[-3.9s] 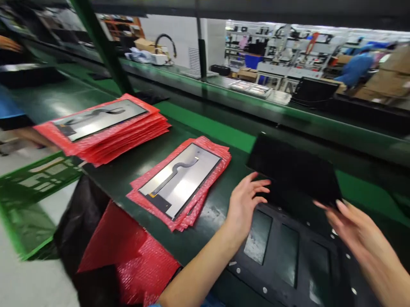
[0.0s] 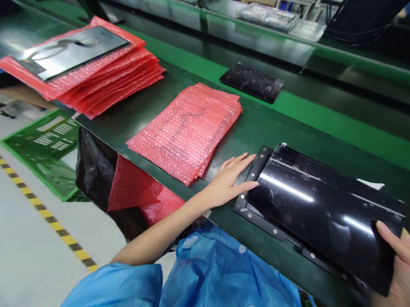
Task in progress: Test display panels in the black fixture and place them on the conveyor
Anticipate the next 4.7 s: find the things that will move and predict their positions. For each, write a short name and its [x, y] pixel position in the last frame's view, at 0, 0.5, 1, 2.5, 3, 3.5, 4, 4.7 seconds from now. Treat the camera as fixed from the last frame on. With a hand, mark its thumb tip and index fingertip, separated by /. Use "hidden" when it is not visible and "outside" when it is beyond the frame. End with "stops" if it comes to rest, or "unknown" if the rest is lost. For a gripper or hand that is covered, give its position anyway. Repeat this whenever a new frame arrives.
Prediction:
black display panel with silver back: [325, 215] [318, 217] [317, 219] [303, 207] [289, 198] [290, 196] [297, 194] [299, 196]
left hand: [259, 187]/[259, 159] [261, 197]/[266, 167] [260, 197]/[266, 170] [257, 187]/[266, 180] [344, 269]/[343, 249] [322, 198]/[333, 183] [337, 183]/[336, 164] [298, 141]/[279, 153]

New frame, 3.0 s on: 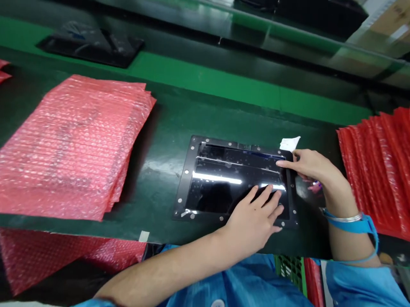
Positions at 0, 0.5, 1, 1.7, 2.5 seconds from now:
black display panel with silver back: [237, 182] [246, 184] [253, 182] [256, 176] [273, 115]
left hand: [283, 227]/[283, 208] [257, 173]/[263, 156] [259, 158]/[255, 140] [210, 129]/[198, 148] [215, 136]/[212, 145]
right hand: [274, 162]/[295, 166] [281, 156]/[297, 166] [305, 146]/[288, 158] [309, 143]/[291, 160] [302, 156]/[291, 167]

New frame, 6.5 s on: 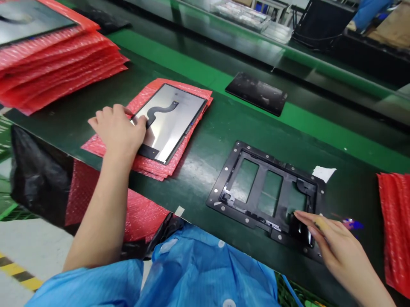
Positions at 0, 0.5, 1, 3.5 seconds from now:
black display panel with silver back: [168, 122] [180, 145] [200, 184] hidden
right hand: [311, 229]/[296, 217] [393, 233]/[380, 222] [285, 210]/[282, 210] unknown

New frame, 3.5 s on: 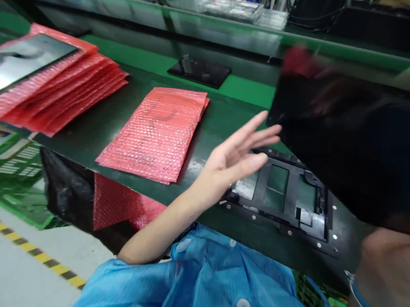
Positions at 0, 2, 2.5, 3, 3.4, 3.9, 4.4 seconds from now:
black display panel with silver back: hidden [281, 194] [281, 193] [277, 193] [269, 185] [272, 184] [281, 183]
left hand: [271, 159]/[272, 117] [236, 182]/[248, 171] [234, 187]/[248, 171] [229, 184]/[245, 170] [316, 256]/[329, 234] [313, 235]/[324, 218] [298, 163]/[297, 157]

